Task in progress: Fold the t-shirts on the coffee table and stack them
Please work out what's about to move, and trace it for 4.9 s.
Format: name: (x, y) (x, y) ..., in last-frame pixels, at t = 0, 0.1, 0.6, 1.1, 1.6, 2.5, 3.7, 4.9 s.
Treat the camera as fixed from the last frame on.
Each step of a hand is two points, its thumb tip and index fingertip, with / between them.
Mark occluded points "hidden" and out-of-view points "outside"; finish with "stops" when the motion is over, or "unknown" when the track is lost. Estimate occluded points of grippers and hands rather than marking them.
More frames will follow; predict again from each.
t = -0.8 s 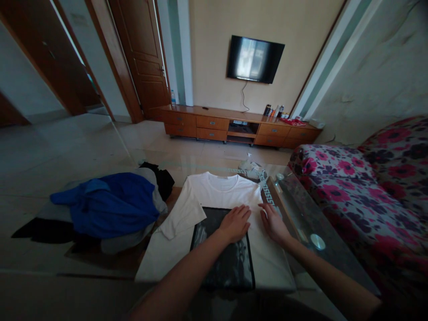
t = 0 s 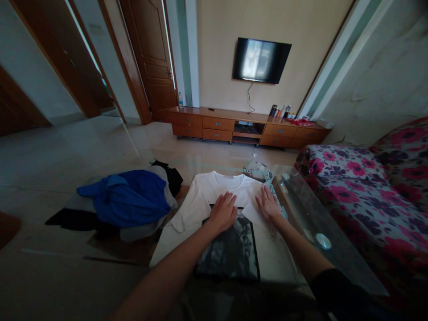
white t-shirt with black print: (227, 223) (228, 223) (227, 225) (234, 215) (234, 222) (238, 232) (237, 232) (237, 223)
left hand: (236, 208)/(236, 197) (218, 203)/(219, 194) (196, 215)/(196, 201) (206, 198)/(206, 187) (192, 209)/(193, 202) outside/(164, 301) (179, 265)/(190, 234) (178, 248)/(186, 240)
right hand: (257, 198)/(262, 189) (257, 201)/(261, 191) (252, 215)/(252, 202) (256, 200)/(256, 190) (294, 208)/(294, 203) outside (305, 269)/(292, 239) (293, 264)/(282, 249)

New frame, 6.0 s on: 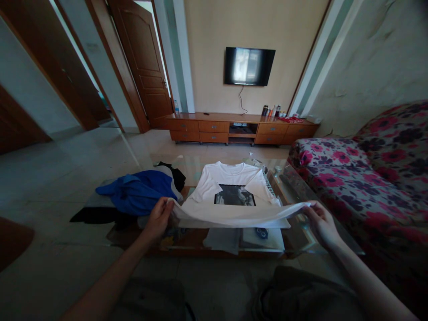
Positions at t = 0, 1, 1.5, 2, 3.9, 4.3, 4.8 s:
white t-shirt with black print: (235, 198) hidden hidden (237, 224) (235, 203) stops

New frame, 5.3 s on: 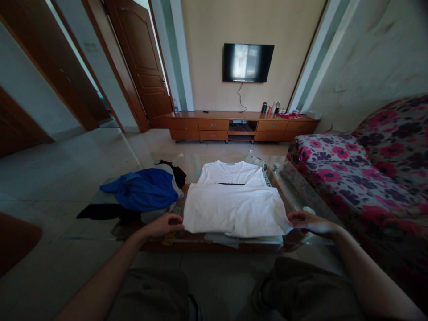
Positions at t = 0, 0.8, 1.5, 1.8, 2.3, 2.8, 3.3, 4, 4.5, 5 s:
left hand: (184, 227)/(183, 227) (185, 230)/(186, 222) (185, 229)/(183, 233) (181, 227)/(182, 228) (179, 215)/(180, 216) (179, 208)/(180, 210) (178, 227)/(175, 232) (174, 243)/(165, 245) (200, 206)/(200, 205) (225, 202)/(222, 191)
right hand: (291, 225)/(289, 225) (292, 228)/(290, 229) (292, 232)/(291, 234) (295, 231)/(294, 233) (295, 218)/(293, 220) (296, 209)/(293, 211) (295, 227)/(298, 232) (298, 239)/(308, 243) (268, 205)/(270, 203) (243, 200)/(247, 191)

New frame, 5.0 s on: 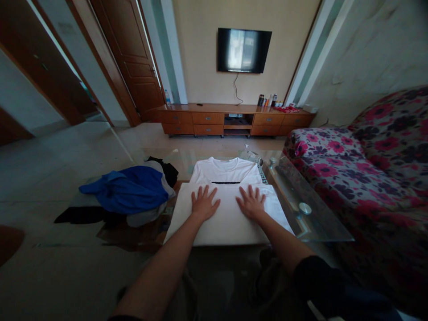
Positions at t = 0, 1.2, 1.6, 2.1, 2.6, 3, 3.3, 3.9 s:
left hand: (219, 201)/(215, 189) (198, 226)/(198, 207) (190, 231)/(185, 211) (214, 201)/(213, 191) (210, 196)/(205, 184) (196, 194)/(189, 184) (195, 194)/(189, 184) (194, 195)/(187, 187)
right hand: (238, 198)/(242, 189) (258, 221)/(258, 205) (267, 224)/(270, 208) (232, 203)/(235, 191) (236, 194)/(238, 184) (260, 193)/(266, 184) (260, 193)/(266, 184) (265, 196)/(266, 188)

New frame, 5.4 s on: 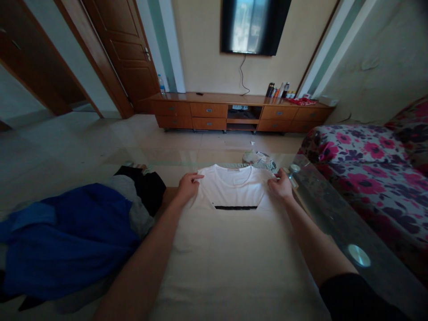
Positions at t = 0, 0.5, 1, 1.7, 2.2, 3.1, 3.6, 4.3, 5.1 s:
white t-shirt with black print: (235, 241) (240, 250) (257, 306) (251, 303) (256, 308) (253, 307) (247, 287) (245, 275) (244, 273)
left hand: (196, 183)/(203, 177) (198, 175)/(200, 166) (171, 237)/(180, 214) (205, 309)/(208, 287) outside outside (188, 253)/(192, 239) (178, 235)/(180, 225) (205, 242)/(205, 222)
right hand: (270, 179)/(275, 170) (276, 177)/(277, 172) (330, 233)/(328, 230) outside/(289, 289) outside outside (297, 262)/(291, 240) (303, 245)/(306, 228) (272, 248)/(274, 223)

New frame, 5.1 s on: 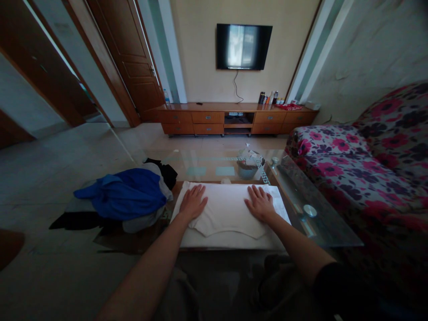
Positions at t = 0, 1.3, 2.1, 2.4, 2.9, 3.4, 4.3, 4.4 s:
left hand: (206, 198)/(206, 188) (220, 194)/(217, 182) (201, 192)/(193, 182) (222, 201)/(220, 188) (205, 200)/(200, 187) (195, 198)/(187, 187) (188, 203)/(184, 203) (189, 202)/(186, 201)
right hand: (247, 199)/(250, 188) (224, 192)/(226, 183) (260, 188)/(266, 181) (234, 200)/(235, 188) (259, 197)/(261, 186) (262, 196)/(268, 186) stops

